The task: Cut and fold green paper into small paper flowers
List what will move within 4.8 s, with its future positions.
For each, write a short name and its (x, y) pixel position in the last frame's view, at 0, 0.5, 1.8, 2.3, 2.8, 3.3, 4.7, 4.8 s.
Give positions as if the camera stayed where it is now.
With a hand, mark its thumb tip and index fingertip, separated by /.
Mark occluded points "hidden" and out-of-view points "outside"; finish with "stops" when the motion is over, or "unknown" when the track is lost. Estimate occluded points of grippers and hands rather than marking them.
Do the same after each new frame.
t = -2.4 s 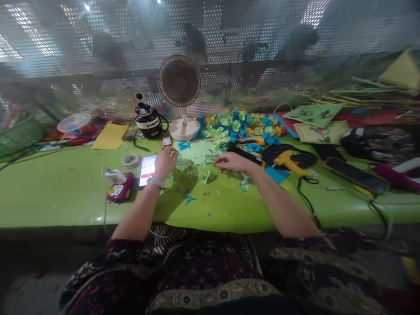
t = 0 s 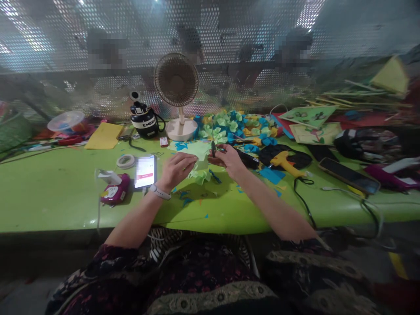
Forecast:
black-handled scissors: (213, 150) (214, 151) (214, 153) (211, 155) (204, 161) stops
folded light green paper: (195, 163) (204, 163) (195, 159) (189, 153) (184, 147) stops
left hand: (195, 162)/(197, 161) (200, 170)/(204, 165) (199, 160)/(199, 162) (195, 156)/(193, 156) (187, 149)/(186, 150) stops
right hand: (212, 152)/(217, 147) (206, 158)/(216, 139) (205, 158)/(213, 135) (202, 160)/(209, 150) (197, 168)/(201, 165) stops

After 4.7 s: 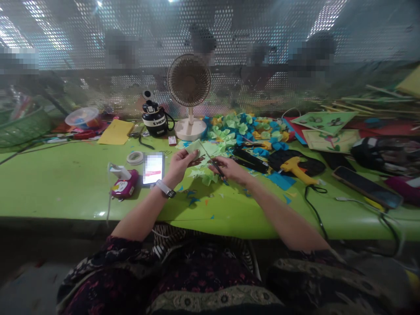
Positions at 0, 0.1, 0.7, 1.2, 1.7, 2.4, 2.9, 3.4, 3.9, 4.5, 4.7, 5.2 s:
folded light green paper: (195, 148) (195, 148) (195, 148) (194, 150) (192, 152) (193, 153) (194, 154) (193, 159) (194, 160) (194, 160) (191, 158) (204, 162)
small light green paper square: hidden hidden hidden hidden hidden hidden hidden hidden hidden hidden (186, 159) (175, 152)
left hand: (199, 152)/(198, 152) (199, 152)/(198, 152) (198, 152)/(197, 152) (196, 149)/(195, 151) (196, 150)/(195, 153) (196, 151)/(195, 153) (198, 151)/(197, 154) (194, 150)/(196, 147) (196, 151)/(198, 147) (193, 151)/(196, 147) (188, 151)/(191, 149) (203, 161)/(201, 159)

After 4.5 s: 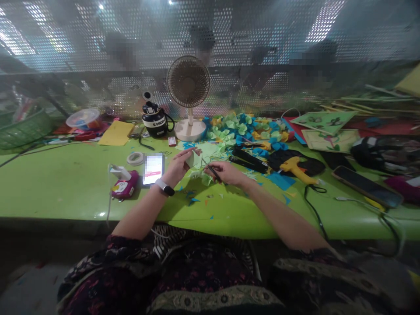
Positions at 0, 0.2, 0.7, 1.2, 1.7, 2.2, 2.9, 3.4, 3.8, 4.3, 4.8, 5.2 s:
black-handled scissors: (210, 167) (212, 165) (212, 168) (211, 168) (225, 159) (231, 161) hidden hidden hidden hidden (232, 171) (232, 171)
folded light green paper: (194, 160) (191, 158) (203, 162) (204, 163) (202, 162) (203, 162) (208, 164) (209, 162) (208, 166) stops
small light green paper square: hidden (186, 160) (175, 152) stops
left hand: (192, 151)/(196, 148) (188, 151)/(191, 149) (203, 161)/(200, 159) (204, 164)/(204, 163) (202, 161)/(201, 162) (204, 164)/(205, 164) (205, 167)/(208, 169) (206, 161)/(206, 163) (208, 163)/(207, 166) (206, 161)/(205, 164) stops
right hand: (203, 174)/(204, 173) (205, 171)/(205, 170) (205, 174)/(204, 170) (204, 174)/(205, 171) (224, 166)/(226, 161) (229, 167)/(234, 166) (208, 168)/(211, 166) (211, 160)/(214, 162) (209, 165)/(211, 165) (206, 171)/(207, 171) (225, 151)/(225, 154) (222, 178)/(219, 171)

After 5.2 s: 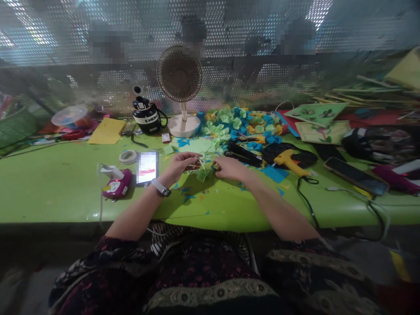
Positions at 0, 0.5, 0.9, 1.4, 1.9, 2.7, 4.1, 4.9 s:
folded light green paper: (199, 162) (200, 159) (201, 162) (208, 159) (207, 157) (200, 158) (205, 162) (207, 162)
thin blue pen-like tool: (216, 168) (220, 150) (214, 160) (221, 152) (221, 153) (217, 158) stops
left hand: (199, 159)/(200, 158) (200, 161)/(199, 145) (201, 164)/(202, 150) (202, 157)/(206, 160) (203, 160)/(204, 160) (197, 162)/(200, 144) (203, 165)/(207, 162) (205, 165)/(205, 166)
right hand: (218, 174)/(214, 167) (215, 151)/(218, 154) (201, 166)/(206, 165) (209, 150)/(213, 153) (208, 151)/(210, 153) (203, 160)/(206, 161) (203, 157)/(209, 159) (204, 155)/(211, 157)

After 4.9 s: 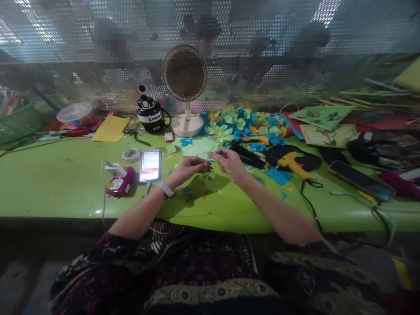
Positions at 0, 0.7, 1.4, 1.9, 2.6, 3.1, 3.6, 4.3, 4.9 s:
thin blue pen-like tool: (220, 155) (219, 158) (220, 156) (220, 157) (223, 153) (221, 154) (221, 154) (227, 152) (228, 151)
left hand: (209, 165)/(208, 166) (210, 167)/(209, 168) (209, 165)/(210, 167) (209, 167)/(209, 169) (209, 165)/(210, 167) (209, 166)/(210, 168) (212, 166)/(202, 165) (207, 165)/(212, 159) (210, 164)/(211, 159)
right hand: (208, 155)/(214, 157) (205, 162)/(209, 161) (206, 158)/(213, 159) (205, 158)/(210, 160) (212, 152)/(219, 157) (210, 153)/(217, 158) (208, 155)/(215, 158) (214, 149)/(221, 154) (215, 148)/(222, 152)

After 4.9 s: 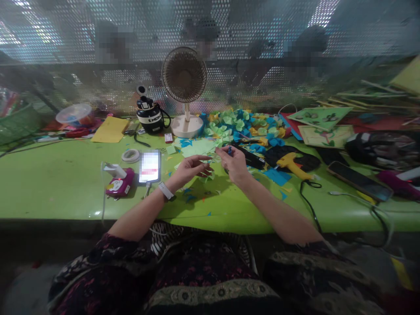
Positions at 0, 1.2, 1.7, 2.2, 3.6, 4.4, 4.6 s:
thin blue pen-like tool: (228, 152) (224, 155) (225, 154) (226, 154) (227, 152) (218, 161) (219, 161)
left hand: (209, 165)/(211, 160) (206, 163)/(210, 158) (206, 162)/(210, 157) (208, 164)/(211, 157) (207, 162)/(205, 155) (205, 160)/(201, 146) (206, 161)/(202, 146)
right hand: (215, 149)/(222, 153) (213, 152)/(216, 157) (213, 152)/(218, 157) (212, 153)/(218, 157) (219, 145)/(220, 151) (208, 160)/(214, 169) (209, 161)/(215, 170)

